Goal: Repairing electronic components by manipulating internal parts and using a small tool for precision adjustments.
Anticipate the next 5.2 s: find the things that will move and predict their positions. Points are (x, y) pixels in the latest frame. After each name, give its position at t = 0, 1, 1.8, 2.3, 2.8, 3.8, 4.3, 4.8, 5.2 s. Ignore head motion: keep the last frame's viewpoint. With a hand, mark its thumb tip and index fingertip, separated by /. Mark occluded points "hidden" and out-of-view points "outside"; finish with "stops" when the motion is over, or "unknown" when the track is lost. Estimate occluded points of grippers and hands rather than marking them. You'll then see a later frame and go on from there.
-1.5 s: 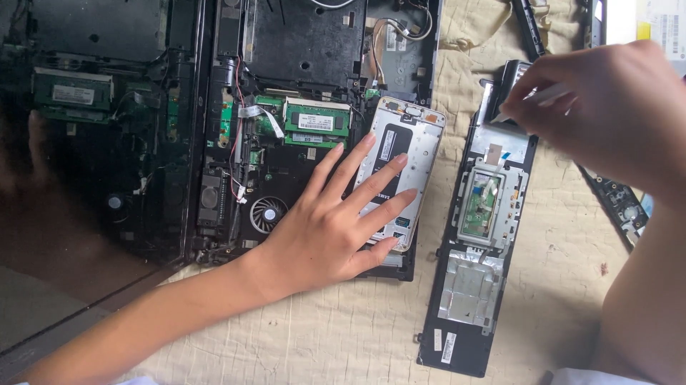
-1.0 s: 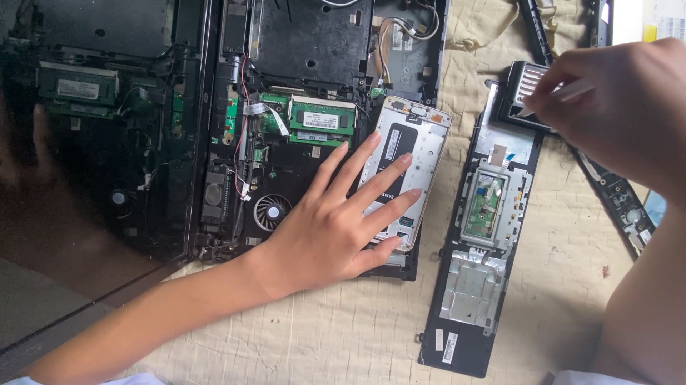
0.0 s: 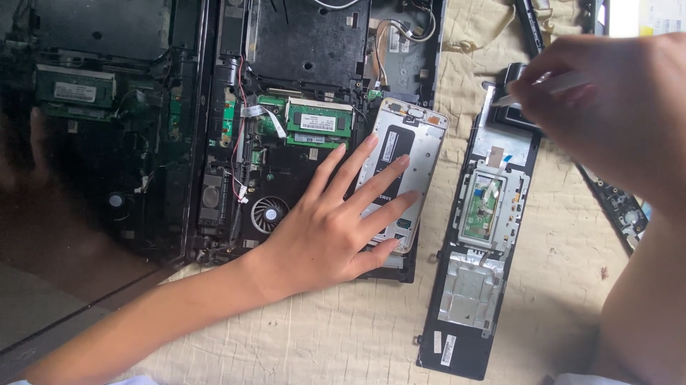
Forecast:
small silver precision screwdriver: (544, 88) (446, 95) hidden hidden hidden (427, 90) hidden hidden hidden
right hand: (515, 86)/(520, 91) (430, 90)/(432, 104) (419, 77)/(388, 56) (405, 90)/(389, 63) (408, 72)/(385, 53) (403, 93)/(404, 70) (395, 81)/(419, 85) (411, 93)/(420, 91) (414, 94)/(403, 78)

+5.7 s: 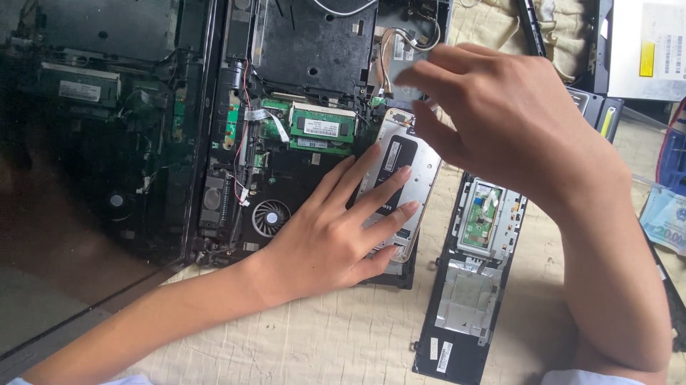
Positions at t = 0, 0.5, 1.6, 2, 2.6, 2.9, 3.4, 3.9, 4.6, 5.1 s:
small silver precision screwdriver: hidden hidden (426, 94) (470, 87) (578, 96) (570, 97) (570, 97) (566, 105) (589, 91) (427, 90)
right hand: (411, 103)/(406, 90) (407, 95)/(430, 114) (413, 99)/(435, 102) (468, 86)/(447, 76) (552, 92)/(554, 93) (541, 95)/(548, 97) (543, 98)/(550, 95) (557, 98)/(559, 110) (566, 83)/(564, 94) (402, 83)/(395, 51)

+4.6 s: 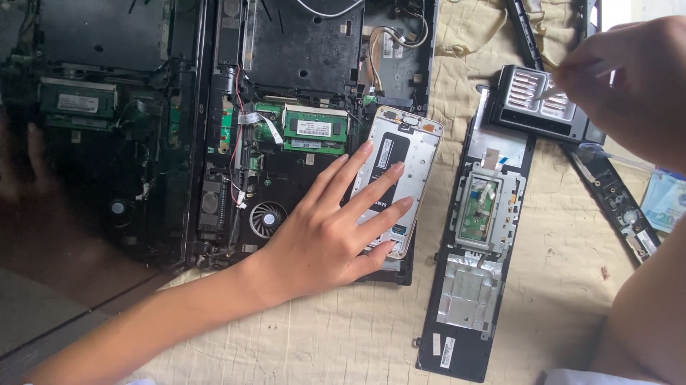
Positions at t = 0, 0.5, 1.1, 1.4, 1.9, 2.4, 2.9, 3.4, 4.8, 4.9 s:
small silver precision screwdriver: (579, 79) (413, 86) (405, 92) (408, 93) (413, 95) (418, 97) (407, 97) (411, 101) hidden hidden
right hand: (556, 73)/(554, 84) (387, 80)/(380, 49) (386, 85)/(379, 73) (370, 76)/(380, 88) (373, 81)/(347, 38) (387, 93)/(362, 64) (399, 103)/(369, 78) (394, 101)/(373, 74) (387, 97)/(383, 90) (390, 90)/(379, 85)

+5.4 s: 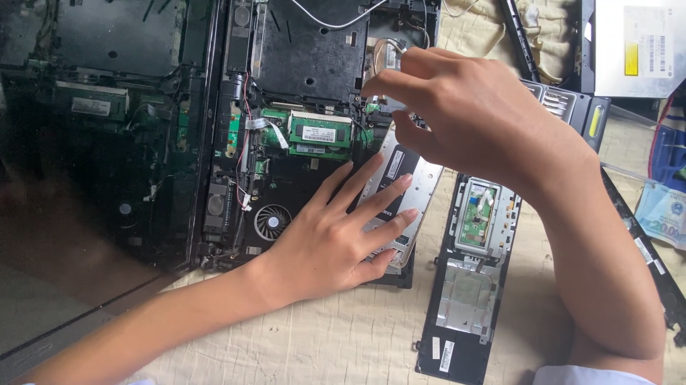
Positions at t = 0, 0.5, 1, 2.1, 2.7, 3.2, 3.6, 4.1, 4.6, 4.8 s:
right hand: (402, 109)/(375, 92) (399, 106)/(378, 89) (391, 103)/(403, 105) (410, 108)/(394, 94) (367, 105)/(419, 121) (403, 116)/(426, 125) (399, 116)/(419, 125) (396, 114)/(418, 123) (404, 115)/(422, 125) (421, 116)/(423, 128)

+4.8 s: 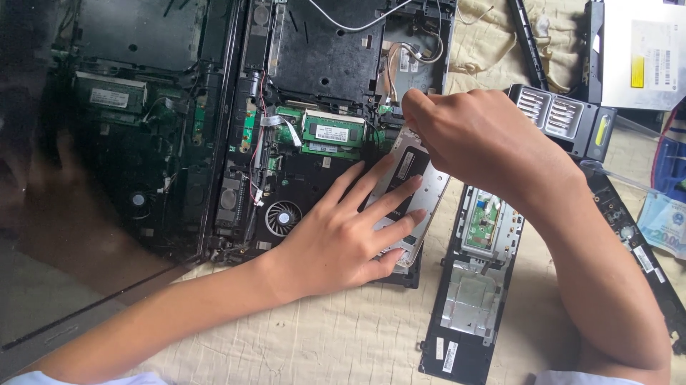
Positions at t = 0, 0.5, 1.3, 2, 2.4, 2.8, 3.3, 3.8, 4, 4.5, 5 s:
small silver precision screwdriver: hidden hidden hidden (559, 107) (538, 113) (578, 119) (630, 127) hidden hidden hidden hidden
opened Samsung smartphone: (405, 195) (404, 194) (405, 199) (400, 181) (400, 181) (396, 181) (401, 182) stops
left hand: (402, 252)/(418, 217) (402, 252)/(417, 218) (400, 248)/(415, 219) (394, 229)/(406, 199) (393, 229)/(407, 197) (391, 229)/(409, 190) (395, 230)/(415, 196) (398, 228)/(421, 196) stops
right hand: (432, 119)/(435, 130) (436, 120)/(431, 131) (442, 117)/(429, 127) (552, 115)/(549, 120) (550, 127)/(565, 141) (554, 91)/(590, 147) (591, 89)/(604, 131) (436, 195)/(452, 182) (425, 189)/(450, 181) (423, 177)/(458, 185) (418, 176)/(443, 197)

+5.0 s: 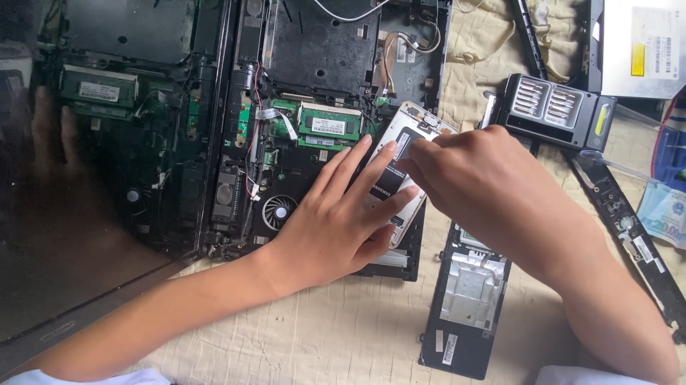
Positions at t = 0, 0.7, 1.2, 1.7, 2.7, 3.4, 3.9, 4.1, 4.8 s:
right hand: (414, 168)/(440, 188) (434, 177)/(406, 158) (424, 170)/(408, 147) (424, 177)/(422, 167) (415, 170)/(434, 151) (424, 171)/(433, 160) (413, 174)/(427, 163) (421, 173)/(417, 152) (420, 173)/(423, 155)

